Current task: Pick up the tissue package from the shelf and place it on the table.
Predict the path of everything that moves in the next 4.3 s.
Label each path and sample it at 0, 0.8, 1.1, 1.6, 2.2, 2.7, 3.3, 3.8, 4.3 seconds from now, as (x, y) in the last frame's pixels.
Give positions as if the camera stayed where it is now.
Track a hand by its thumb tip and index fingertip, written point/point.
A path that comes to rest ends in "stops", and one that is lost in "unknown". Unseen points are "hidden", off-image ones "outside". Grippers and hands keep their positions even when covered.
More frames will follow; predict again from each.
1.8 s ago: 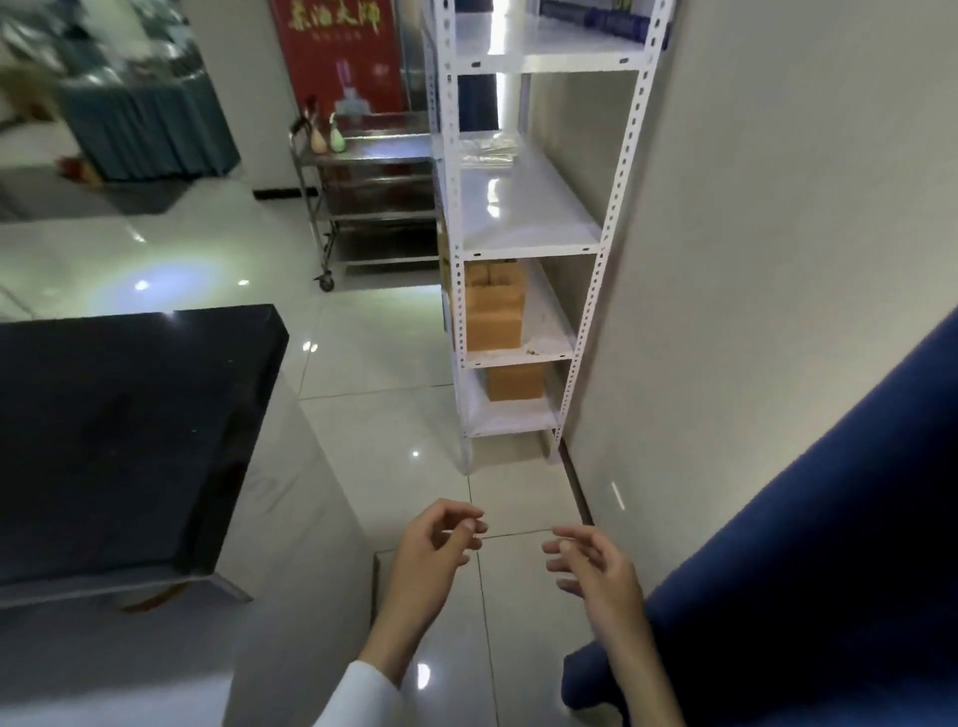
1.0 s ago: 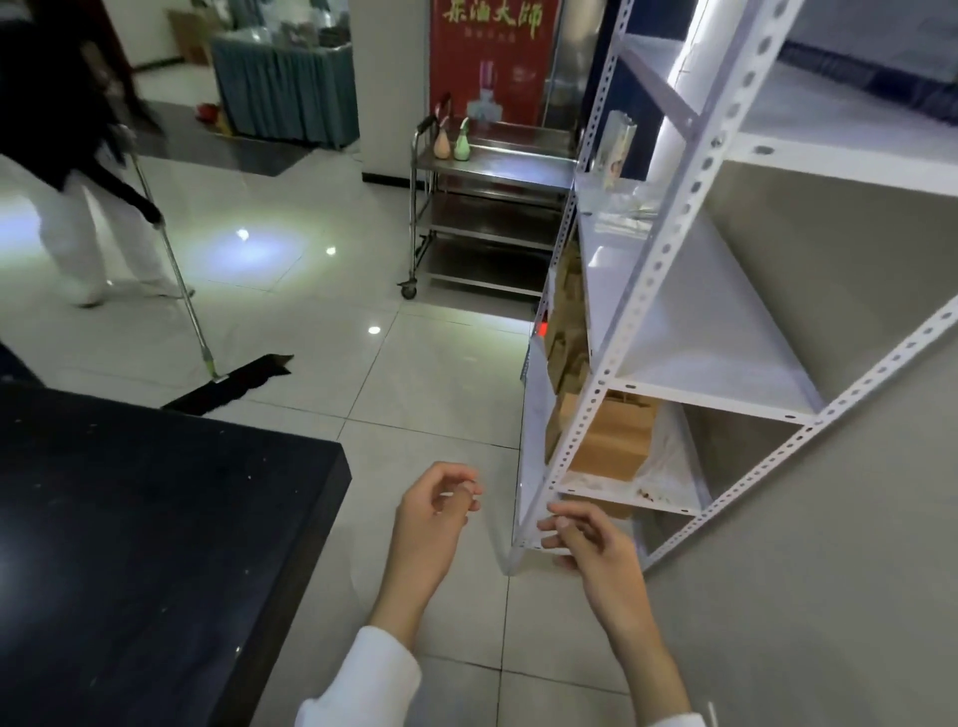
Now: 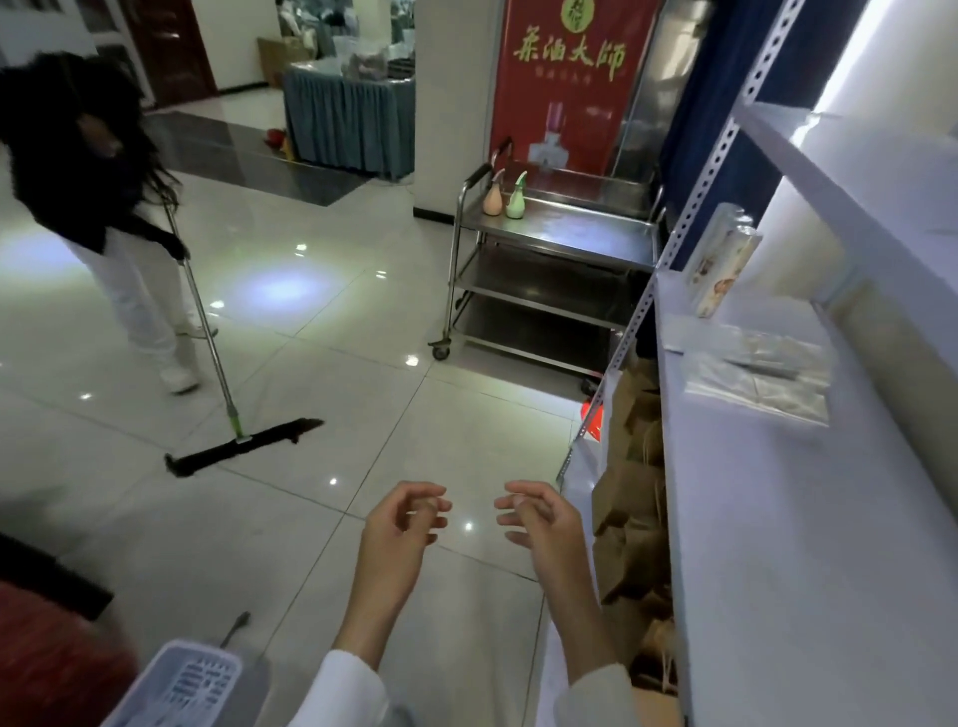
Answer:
small bundle of clear plastic bags: (756, 390) (756, 390) (756, 390) (756, 390) (752, 392) (742, 409) (666, 527) (504, 711) outside
left hand: (428, 505)/(443, 497) (530, 349)/(538, 344) (622, 310)/(631, 309) (741, 341)/(751, 341) (750, 379)/(761, 375) (748, 393)/(762, 389) (692, 522)/(712, 513) (531, 709)/(559, 720) outside
right hand: (521, 502)/(507, 494) (601, 354)/(592, 350) (700, 336)/(693, 331) (777, 393)/(769, 384) (750, 397)/(757, 396) (746, 407)/(764, 406) (674, 523)/(705, 539) outside outside

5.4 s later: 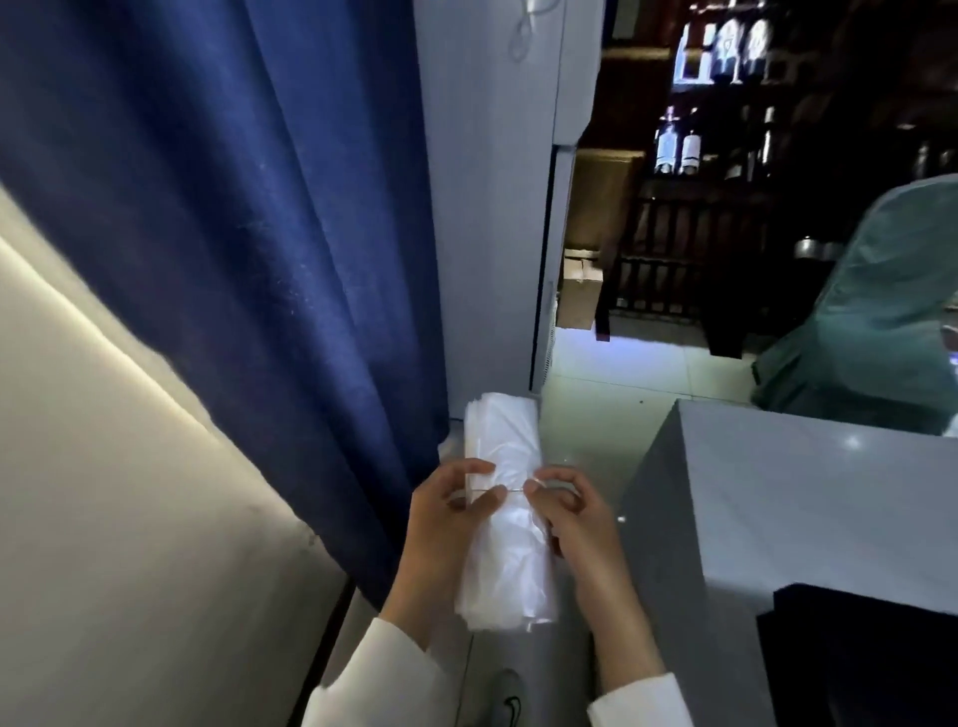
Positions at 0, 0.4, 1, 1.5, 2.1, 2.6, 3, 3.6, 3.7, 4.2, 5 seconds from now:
small bundle of clear plastic bags: (504, 511) (567, 391) (618, 285) (713, 253) (867, 283) outside outside outside outside outside outside
left hand: (503, 492)/(494, 473) (567, 375)/(564, 355) (621, 267)/(621, 255) (718, 231)/(709, 211) (870, 246)/(866, 252) outside outside outside outside outside outside
right hand: (526, 491)/(534, 485) (581, 377)/(591, 373) (636, 270)/(640, 274) (729, 239)/(738, 243) (893, 269)/(896, 279) outside outside outside outside outside (898, 401)/(916, 403)

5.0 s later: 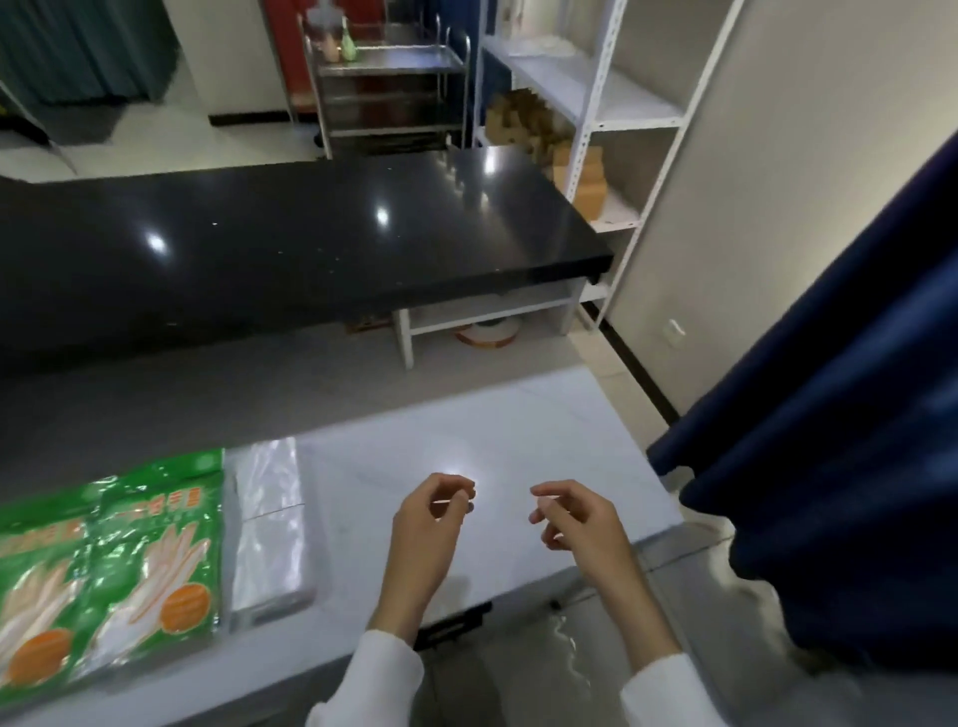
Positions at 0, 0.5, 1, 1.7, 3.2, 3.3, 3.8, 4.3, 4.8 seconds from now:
left hand: (461, 495)/(474, 491) (774, 514)/(794, 517) (821, 392)/(838, 392) (745, 257)/(754, 254) (491, 95)/(496, 89) (480, 86)/(484, 79) (457, 63)/(462, 59) (459, 45)/(465, 41) (504, 32)/(509, 29)
right hand: (544, 502)/(532, 497) (867, 555)/(857, 540) (897, 434)/(890, 421) (796, 268)/(791, 262) (519, 92)/(514, 90) (506, 83)/(502, 79) (477, 67)/(473, 65) (481, 47)/(478, 45) (526, 41)/(524, 38)

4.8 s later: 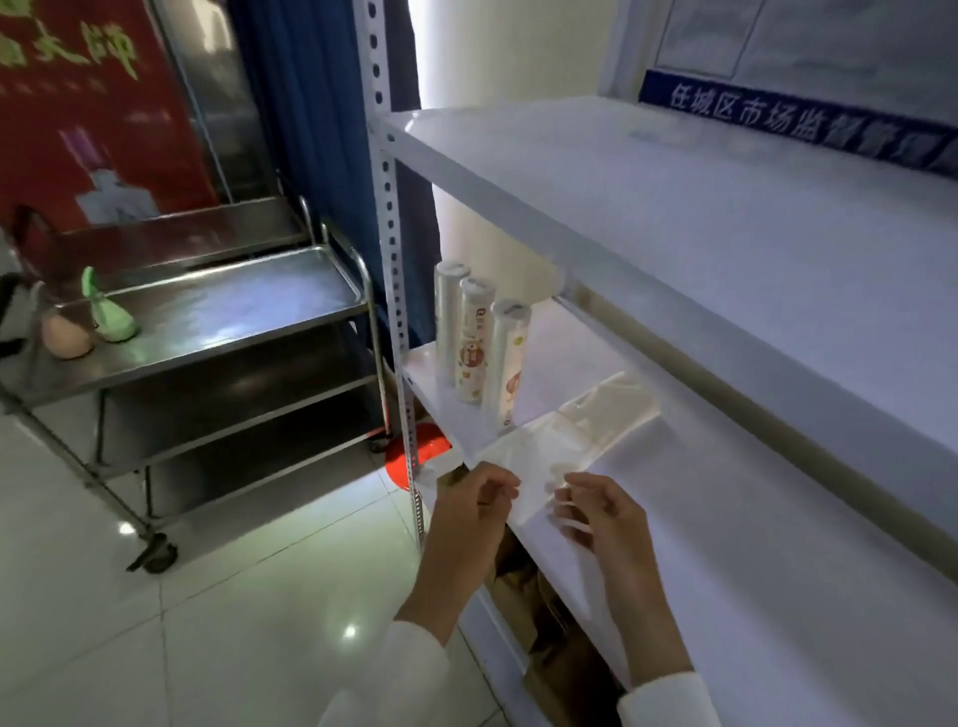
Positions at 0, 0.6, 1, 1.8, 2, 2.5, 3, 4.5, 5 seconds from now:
long bundle of white plastic bags: (566, 438) (577, 446) (580, 461) (682, 691) outside hidden hidden hidden hidden
left hand: (501, 491)/(519, 489) (581, 437)/(578, 410) (598, 440)/(591, 417) (694, 642)/(698, 623) outside unknown
right hand: (574, 493)/(563, 484) (602, 435)/(591, 435) (593, 447)/(603, 441) (721, 684)/(755, 675) outside unknown

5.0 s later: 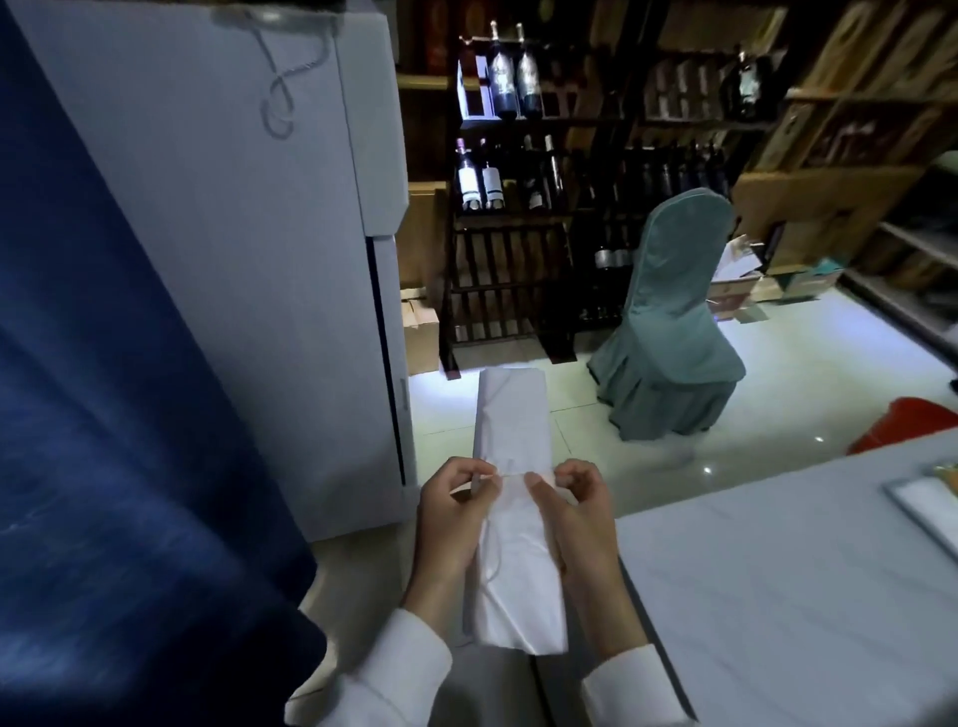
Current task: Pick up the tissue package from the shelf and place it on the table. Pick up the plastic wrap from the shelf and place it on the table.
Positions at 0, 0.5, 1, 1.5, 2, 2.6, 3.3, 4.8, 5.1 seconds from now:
long bundle of white plastic bags: (515, 508) (568, 378) (643, 321) (718, 312) (844, 374) (941, 486) (932, 557) (928, 533) (928, 533)
left hand: (495, 483)/(494, 478) (557, 353)/(555, 348) (639, 296)/(637, 293) (721, 295)/(718, 282) (854, 362)/(860, 351) outside (947, 554)/outside (800, 467)/(813, 477) (662, 443)/(664, 444)
right hand: (530, 479)/(552, 478) (587, 354)/(597, 354) (664, 306)/(670, 308) (741, 310)/(746, 315) (872, 382)/(877, 392) outside (939, 576)/(947, 593) (709, 479)/(723, 480) (576, 446)/(587, 449)

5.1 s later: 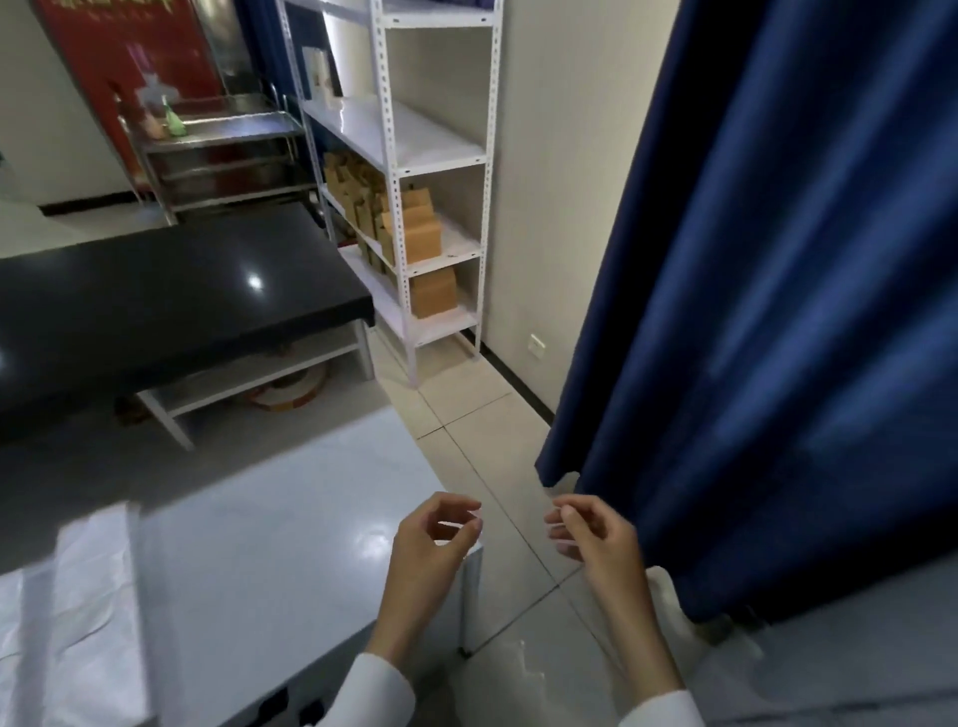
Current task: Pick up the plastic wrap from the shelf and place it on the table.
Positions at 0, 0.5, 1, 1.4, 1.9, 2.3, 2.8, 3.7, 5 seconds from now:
left hand: (478, 518)/(480, 508) (557, 406)/(562, 396) (554, 310)/(558, 302) (531, 259)/(536, 249) (457, 237)/(459, 229) (390, 197)/(390, 190) (322, 177)/(319, 173) (215, 141)/(211, 132) (291, 83)/(290, 77)
right hand: (564, 514)/(553, 507) (629, 419)/(620, 413) (607, 319)/(603, 310) (566, 253)/(561, 248) (491, 233)/(487, 229) (420, 194)/(415, 192) (343, 175)/(337, 174) (242, 145)/(236, 144) (321, 85)/(317, 80)

